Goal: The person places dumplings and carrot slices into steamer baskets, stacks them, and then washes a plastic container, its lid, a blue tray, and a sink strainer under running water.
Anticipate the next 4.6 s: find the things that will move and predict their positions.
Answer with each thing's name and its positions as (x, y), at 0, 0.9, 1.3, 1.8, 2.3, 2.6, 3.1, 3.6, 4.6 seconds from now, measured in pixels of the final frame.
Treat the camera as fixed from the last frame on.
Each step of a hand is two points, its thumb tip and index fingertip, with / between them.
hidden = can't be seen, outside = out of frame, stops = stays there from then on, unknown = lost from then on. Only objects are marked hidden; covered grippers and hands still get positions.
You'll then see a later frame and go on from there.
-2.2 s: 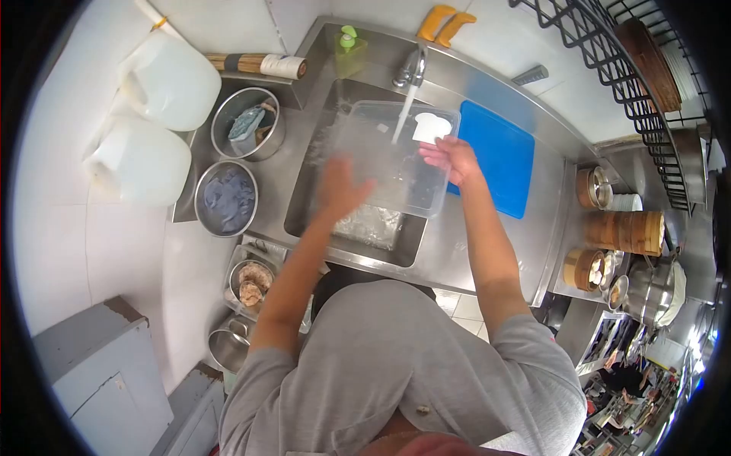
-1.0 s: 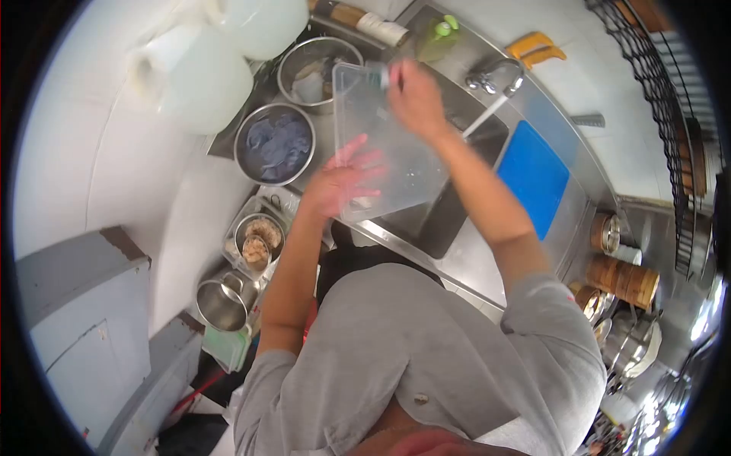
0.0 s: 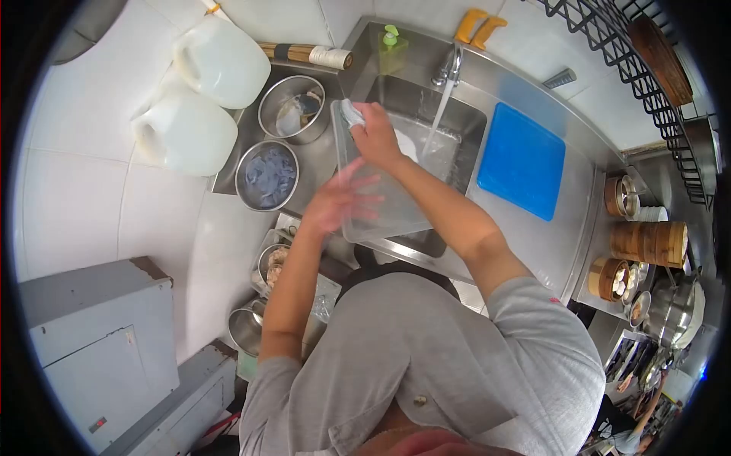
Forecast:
clear plastic container: (383, 182) (388, 155) (417, 137) (448, 134) (459, 147) (433, 155) (433, 180) (472, 204) (419, 135)
blue plastic lid: (522, 160) (522, 160) (522, 160) (522, 160) (516, 156) (501, 144) (525, 179) (474, 207) (404, 179)
blue-green scouring sponge: (353, 114) (304, 109) stops
left hand: (354, 193)/(363, 160) (347, 174)/(356, 159) (400, 150)/(404, 146) (421, 146)/(421, 145) (408, 167)/(421, 151) (381, 172)/(389, 157) (390, 181)/(400, 170) (449, 184)/(450, 180) (406, 145)/(399, 135)
right hand: (356, 134)/(350, 111) (417, 106)/(412, 110) (428, 101)/(417, 107) (463, 144)/(467, 145) (544, 201)/(544, 212) (539, 187)/(536, 193) (576, 236)/(574, 233) (511, 256)/(508, 259) (432, 98)/(426, 100)

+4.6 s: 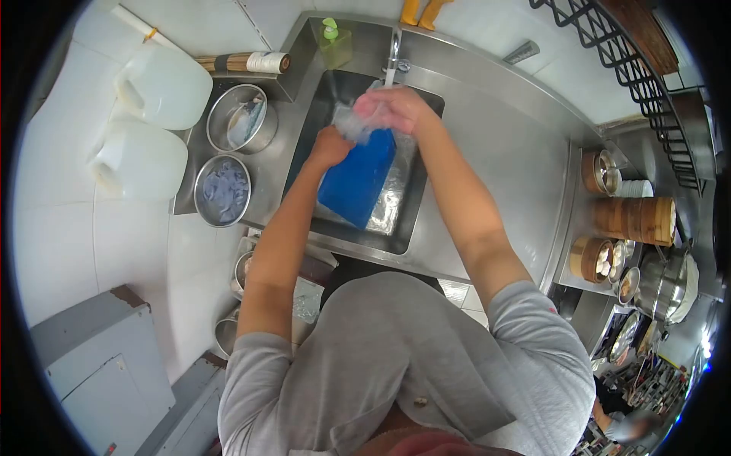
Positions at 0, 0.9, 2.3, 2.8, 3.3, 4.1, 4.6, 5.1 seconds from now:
blue plastic lid: (358, 177) (246, 282) (248, 385) (248, 385) (248, 385) hidden hidden hidden
round metal sink strainer: hidden (352, 177) (352, 177) (363, 168) (352, 171) (470, 426) (461, 368) (346, 194)
left hand: (353, 143)/(346, 133) (212, 333)/(211, 320) (266, 381)/(264, 376) (294, 358)/(294, 354) (283, 289)/(285, 277) (470, 342)/(480, 330) (459, 350)/(467, 334) (332, 176)/(348, 177)
right hand: (374, 90)/(368, 94) (411, 63)/(393, 79) (380, 210)/(382, 208) (365, 161)/(372, 152) (355, 174)/(358, 174) (466, 439)/(468, 432) (465, 378)/(463, 376) (433, 131)/(428, 144)

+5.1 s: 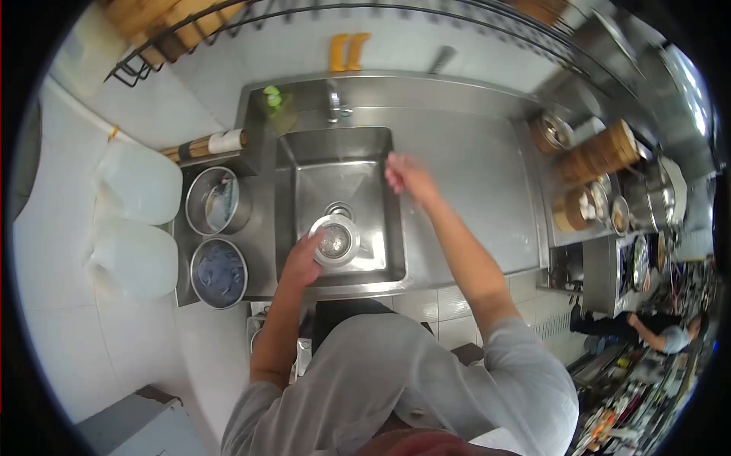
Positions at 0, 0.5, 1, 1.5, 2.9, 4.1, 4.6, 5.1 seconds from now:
round metal sink strainer: (333, 241) (320, 191) (345, 189) (338, 179) (317, 185) (319, 188) (324, 189) (334, 190)
left hand: (317, 227)/(331, 225) (301, 177)/(318, 177) (332, 173)/(349, 172) (327, 172)/(332, 178) (323, 190)/(338, 192) (323, 194)/(339, 191) (327, 196)/(340, 197) (336, 197)/(344, 191)
right hand: (391, 158)/(390, 170) (349, 118)/(345, 109) (338, 169)/(336, 170) (334, 162)/(332, 164) (325, 194)/(328, 179) (344, 182)/(344, 183) (343, 190)/(341, 188) (347, 191)/(347, 194)

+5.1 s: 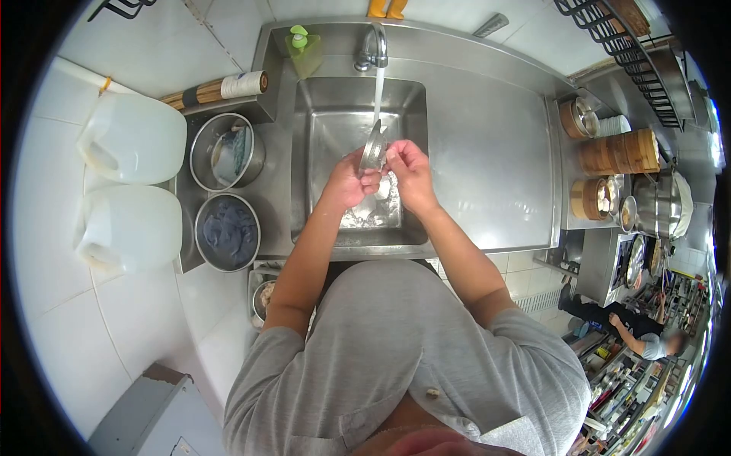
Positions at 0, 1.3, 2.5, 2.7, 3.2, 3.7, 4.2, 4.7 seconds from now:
round metal sink strainer: (372, 148) (349, 99) (407, 153) (414, 166) (406, 176) (419, 184) (394, 172) (335, 134)
left hand: (371, 155)/(381, 149) (352, 94)/(351, 90) (407, 162)/(417, 168) (410, 170)/(421, 178) (411, 178)/(427, 189) (423, 185)/(435, 195) (403, 179)/(419, 184) (332, 133)/(328, 128)
right hand: (388, 151)/(387, 154) (498, 334)/(497, 335) (486, 237)/(487, 231) (438, 190)/(444, 176) (437, 186)/(441, 172) (447, 189)/(451, 187) (460, 198)/(456, 197) (522, 336)/(522, 335)

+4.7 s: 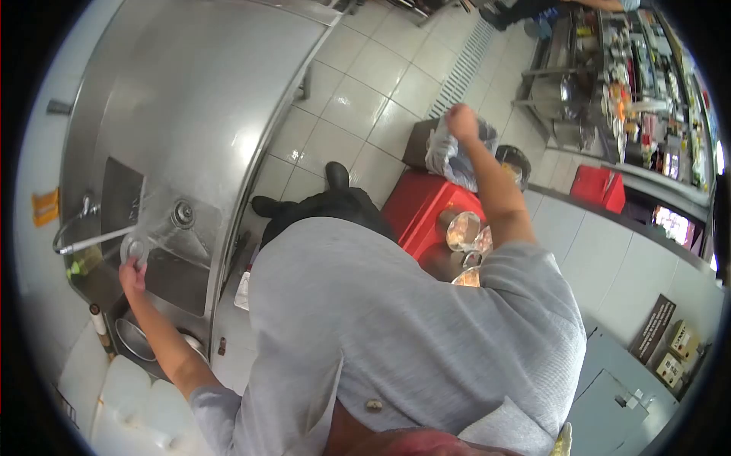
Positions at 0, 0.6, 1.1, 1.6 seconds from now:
round metal sink strainer: (135, 249) (108, 277) (108, 261) (140, 218)
left hand: (132, 254)/(131, 252) (104, 280)/(105, 276) (101, 266)/(101, 264) (132, 224)/(132, 223)
right hand: (449, 114)/(450, 112) (506, 141)/(507, 140) (481, 116)/(487, 115) (150, 180)/(145, 181)

